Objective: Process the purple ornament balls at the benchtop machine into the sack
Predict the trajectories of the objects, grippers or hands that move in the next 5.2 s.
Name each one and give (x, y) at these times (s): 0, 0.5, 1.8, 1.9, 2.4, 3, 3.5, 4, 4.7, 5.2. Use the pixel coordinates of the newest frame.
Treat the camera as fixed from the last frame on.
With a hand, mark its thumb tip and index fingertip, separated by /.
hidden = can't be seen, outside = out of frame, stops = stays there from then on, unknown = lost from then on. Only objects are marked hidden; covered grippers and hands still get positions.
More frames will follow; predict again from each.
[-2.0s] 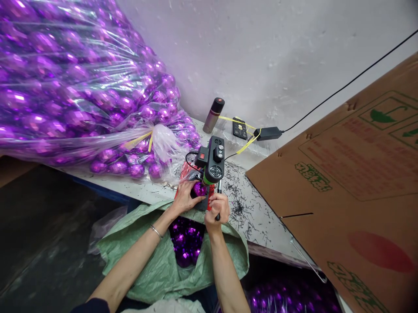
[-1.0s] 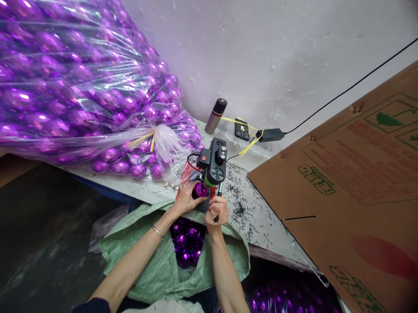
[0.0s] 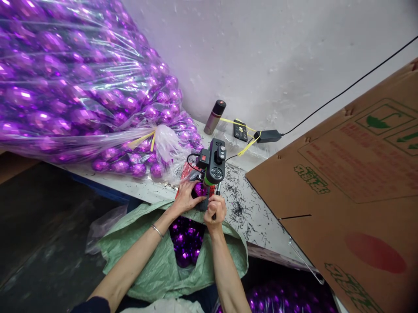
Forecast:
shiny purple ornament ball: hidden hidden hidden hidden (183, 159) (196, 184) (204, 187) (203, 187) (202, 188) (200, 200)
black drill press lever handle: (215, 210) (214, 211) (226, 206) (226, 207) (226, 207) (234, 203) (232, 204) (220, 209) (218, 210) (232, 205)
left hand: (204, 196)/(200, 183) (204, 196)/(200, 182) (196, 163)/(198, 163) (202, 162)/(204, 160) (184, 163)/(179, 160) (193, 186)/(189, 182) (202, 196)/(197, 183) (203, 196)/(199, 183) (203, 196)/(199, 183) (200, 212)/(197, 193)
right hand: (212, 206)/(206, 207) (213, 205)/(206, 207) (223, 196)/(215, 205) (223, 196)/(215, 205) (224, 196)/(216, 205) (229, 187)/(221, 197) (227, 191)/(219, 200) (218, 203)/(210, 206) (217, 206)/(209, 207) (228, 192)/(219, 201)

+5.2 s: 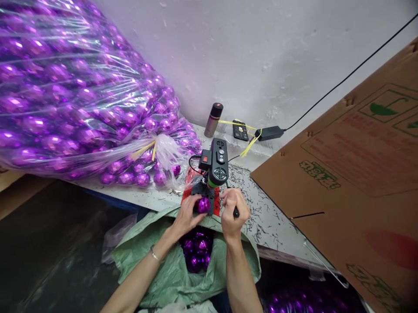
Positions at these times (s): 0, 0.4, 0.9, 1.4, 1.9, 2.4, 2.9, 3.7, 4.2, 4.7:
shiny purple ornament ball: (203, 205) (189, 255) hidden hidden hidden hidden hidden hidden hidden hidden
shiny purple ornament ball: (176, 170) (179, 177) (181, 184) (195, 189) (205, 194) (205, 194) (205, 195) (202, 208) (189, 253) (189, 253)
large clear plastic bag of purple balls: (80, 103) (80, 103) (80, 103) (80, 103) (80, 103) (80, 103) (80, 103) (80, 103) (80, 103) (51, 87)
black drill press lever handle: (235, 209) (228, 213) (234, 209) (234, 208) (232, 210) (225, 214) (224, 215) (234, 210) (228, 213) (227, 214)
left hand: (207, 217)/(202, 198) (183, 170)/(184, 168) (179, 179)/(181, 180) (199, 191)/(191, 183) (206, 200)/(202, 187) (207, 200)/(202, 188) (207, 200)/(203, 188) (201, 217)/(202, 202) (141, 167)/(119, 162) (147, 162)/(128, 155)
right hand: (230, 195)/(222, 205) (225, 200)/(217, 209) (230, 194)/(222, 206) (230, 194)/(222, 206) (229, 197)/(221, 206) (223, 206)/(214, 211) (221, 209)/(213, 212) (231, 195)/(222, 206) (226, 202)/(218, 212) (225, 202)/(218, 214)

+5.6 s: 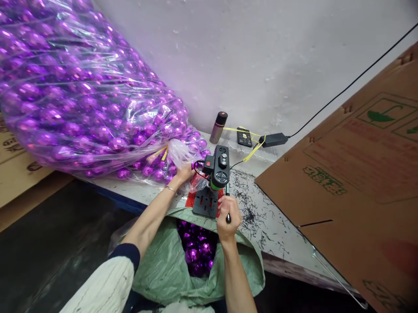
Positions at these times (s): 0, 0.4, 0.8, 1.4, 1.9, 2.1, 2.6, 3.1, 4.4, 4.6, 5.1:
shiny purple ornament ball: hidden (180, 185) (196, 193) (208, 197) (210, 199) (210, 201) (201, 192) (209, 198) stops
black drill press lever handle: (228, 213) (229, 213) (238, 206) (234, 210) (233, 212) (234, 212) (233, 212) (233, 213) (227, 217) stops
right hand: (226, 203)/(218, 211) (227, 201)/(219, 210) (232, 189)/(226, 203) (230, 196)/(223, 205) (230, 198)/(221, 205) (230, 198)/(221, 206) (229, 199)/(221, 206) (229, 200)/(220, 206) (225, 210)/(217, 213) stops

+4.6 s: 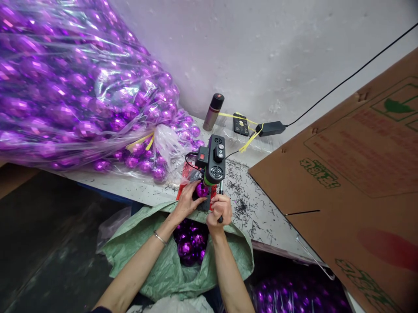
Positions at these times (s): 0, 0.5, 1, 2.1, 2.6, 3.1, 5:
shiny purple ornament ball: (202, 190) (203, 191) (199, 226) hidden hidden hidden hidden
large clear plastic bag of purple balls: (80, 93) (80, 93) (80, 93) (26, 58) (4, 46) (9, 52) (17, 62)
black drill press lever handle: (220, 212) (219, 213) (227, 204) (230, 201) stops
left hand: (205, 196)/(202, 181) (205, 196)/(201, 181) (202, 241)/(200, 214) (139, 131)/(141, 130) (134, 98)/(137, 99) (135, 104)/(136, 106) (152, 120)/(153, 121)
right hand: (219, 206)/(210, 209) (220, 204)/(211, 210) (215, 204)/(225, 195) (155, 132)/(158, 131) (145, 118)/(146, 121) (152, 125)/(151, 127) (159, 139)/(165, 123)

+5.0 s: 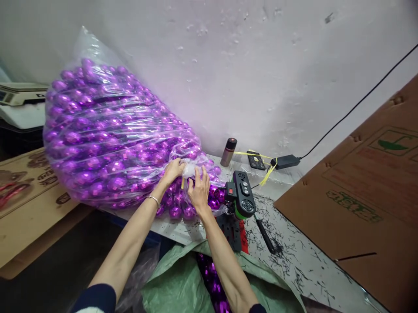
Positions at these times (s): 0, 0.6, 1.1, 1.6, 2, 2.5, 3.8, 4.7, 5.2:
shiny purple ornament ball: hidden hidden hidden hidden (203, 218) (220, 224) (230, 227) (230, 226) (231, 241)
large clear plastic bag of purple balls: (118, 141) (117, 142) (133, 147) (178, 165) stops
black drill press lever handle: (265, 237) (265, 237) (265, 237) (265, 237) (265, 237) (265, 237) (259, 247) (253, 249) (269, 244)
left hand: (185, 164)/(185, 164) (175, 171)/(180, 164) (187, 185)/(198, 179) (206, 192)/(201, 185) (200, 215)/(202, 217) (224, 227)/(214, 217) (234, 235)/(226, 218) (232, 234)/(227, 218) (234, 256)/(226, 230)
right hand: (191, 179)/(195, 166) (182, 174)/(175, 167) (198, 260)/(188, 250) (223, 282)/(212, 270) (222, 276)/(214, 267) (228, 287)/(218, 277) (255, 237)/(248, 244) (252, 244)/(244, 248) (262, 226)/(256, 240)

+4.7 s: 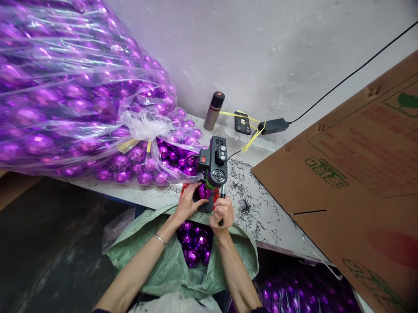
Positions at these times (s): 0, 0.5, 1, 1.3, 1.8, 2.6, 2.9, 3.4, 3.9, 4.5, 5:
shiny purple ornament ball: (204, 191) (203, 205) hidden hidden hidden hidden hidden hidden hidden hidden hidden
shiny purple ornament ball: hidden hidden hidden (176, 158) (192, 189) (202, 193) (204, 192) (204, 191) (204, 192) (204, 191) (202, 199)
black drill press lever handle: (221, 215) (236, 213) (231, 214) (233, 214) (239, 210) (236, 214) (235, 213) (226, 216) (225, 216) (223, 216) (238, 211)
left hand: (206, 198)/(202, 184) (205, 217)/(199, 196) (194, 158)/(192, 155) (183, 157)/(175, 148) (193, 187)/(187, 182) (205, 197)/(200, 184) (208, 199)/(202, 184) (208, 198)/(202, 184) (209, 198)/(202, 184) (209, 198)/(203, 184) (205, 207)/(200, 191)
right hand: (220, 211)/(213, 214) (233, 195)/(224, 209) (229, 201)/(219, 212) (229, 199)/(221, 211) (231, 192)/(226, 207) (230, 197)/(221, 206) (230, 199)/(221, 208) (223, 207)/(215, 213) (222, 209)/(214, 213) (222, 209)/(213, 214) (233, 195)/(224, 208)

